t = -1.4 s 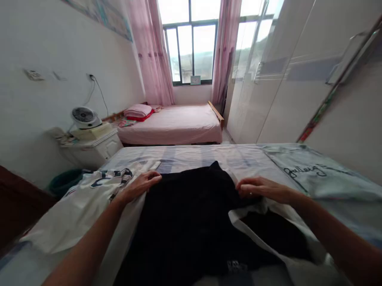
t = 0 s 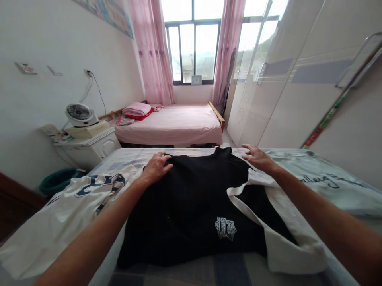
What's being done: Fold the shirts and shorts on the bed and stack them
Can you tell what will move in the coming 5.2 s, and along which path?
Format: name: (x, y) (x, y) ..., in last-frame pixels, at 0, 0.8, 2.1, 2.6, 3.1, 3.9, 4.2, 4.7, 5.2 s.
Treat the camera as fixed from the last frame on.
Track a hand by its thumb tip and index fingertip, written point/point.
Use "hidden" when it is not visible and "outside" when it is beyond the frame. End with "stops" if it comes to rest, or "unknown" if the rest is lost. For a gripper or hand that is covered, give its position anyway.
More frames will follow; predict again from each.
black polo shirt with white collar: (200, 205) (211, 200) (210, 210) (209, 208) (205, 209) (205, 208) (202, 206) (204, 206) (210, 206)
left hand: (172, 165)/(171, 158) (177, 236)/(179, 238) (191, 183)/(192, 182) (175, 176)/(171, 172) (154, 170)/(156, 166) (186, 162)/(179, 166) (176, 157)/(177, 155) (172, 165)/(164, 168) (169, 167)/(167, 169)
right hand: (243, 155)/(241, 147) (302, 170)/(293, 165) (243, 179)/(239, 174) (243, 178)/(239, 173) (242, 177)/(239, 170) (241, 176)/(239, 168) (243, 173)/(243, 165) (256, 170)/(258, 168) (265, 162)/(258, 161)

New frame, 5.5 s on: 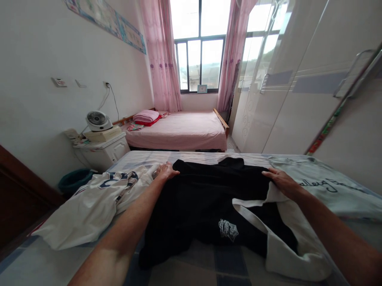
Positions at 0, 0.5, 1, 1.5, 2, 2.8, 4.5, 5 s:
black polo shirt with white collar: (215, 203) (215, 194) (223, 114) (214, 183) (211, 181) (212, 187) (210, 169) (208, 167)
left hand: (179, 172)/(172, 168) (165, 139)/(165, 141) (150, 105)/(152, 102) (165, 211)/(168, 208) (166, 197)/(172, 196) (169, 222)/(182, 205) (169, 170)/(165, 168) (166, 164)/(165, 157)
right hand: (262, 171)/(255, 169) (277, 147)/(273, 146) (296, 123)/(295, 122) (282, 207)/(278, 206) (270, 214)/(266, 212) (272, 180)/(275, 183) (257, 158)/(256, 159) (266, 161)/(264, 162)

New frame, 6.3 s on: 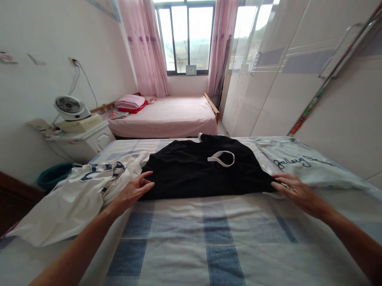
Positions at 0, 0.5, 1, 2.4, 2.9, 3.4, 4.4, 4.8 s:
black polo shirt with white collar: (203, 171) (205, 173) (203, 175) (205, 176) (208, 179) (202, 174) (203, 179) (201, 177)
left hand: (155, 184)/(155, 174) (159, 179)/(159, 174) (160, 184)/(164, 177) (170, 146)/(174, 141) (181, 142)/(185, 141) (176, 136)/(176, 135) (169, 154)/(169, 157) (161, 146)/(161, 147)
right hand: (273, 185)/(269, 184) (271, 189)/(269, 188) (268, 189)/(267, 185) (242, 141)/(241, 137) (226, 138)/(226, 135) (235, 125)/(233, 125) (235, 146)/(234, 144) (240, 146)/(239, 148)

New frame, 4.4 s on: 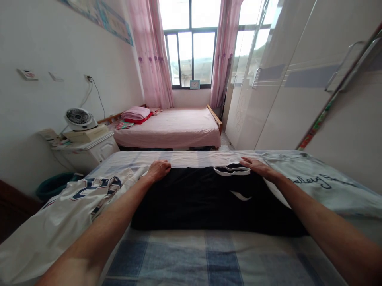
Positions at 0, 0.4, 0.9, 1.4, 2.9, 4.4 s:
left hand: (170, 169)/(170, 172) (162, 160)/(163, 161) (159, 162)/(159, 164) (149, 175)/(153, 174) (165, 181)/(169, 179) (159, 167)/(161, 168)
right hand: (241, 162)/(239, 159) (247, 162)/(246, 164) (253, 157)/(251, 157) (244, 184)/(240, 179) (255, 180)/(248, 175) (243, 174)/(241, 166)

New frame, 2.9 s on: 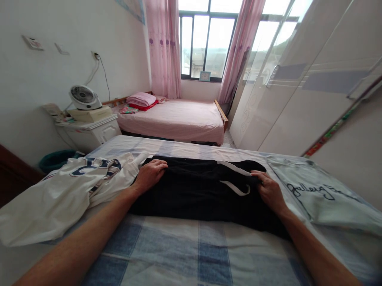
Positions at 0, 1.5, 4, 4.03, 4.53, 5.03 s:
black polo shirt with white collar: (200, 191) (201, 192) (205, 190) (203, 188) (168, 191) (172, 187)
left hand: (164, 169)/(169, 168) (160, 155)/(161, 156) (145, 184)/(151, 183) (144, 183)/(150, 182) (103, 173)/(111, 165) (176, 234)/(180, 237)
right hand: (256, 180)/(249, 175) (244, 173)/(242, 165) (253, 166)/(255, 162) (250, 162)/(253, 156) (165, 145)/(170, 137) (193, 159)/(194, 163)

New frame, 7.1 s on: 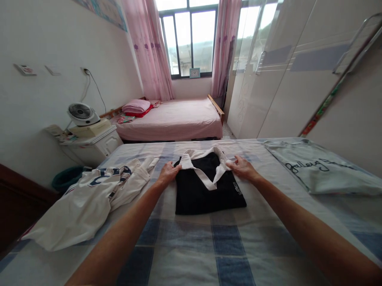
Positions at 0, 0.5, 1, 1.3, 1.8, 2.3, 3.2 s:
left hand: (182, 165)/(177, 164) (182, 156)/(181, 157) (182, 157)/(178, 157) (186, 163)/(186, 161) (186, 156)/(185, 155) (183, 190)/(179, 198) (181, 189)/(183, 181)
right hand: (226, 163)/(231, 158) (230, 142)/(228, 145) (218, 157)/(220, 160) (214, 158)/(218, 162) (222, 155)/(223, 155) (229, 182)/(226, 174) (230, 183)/(226, 171)

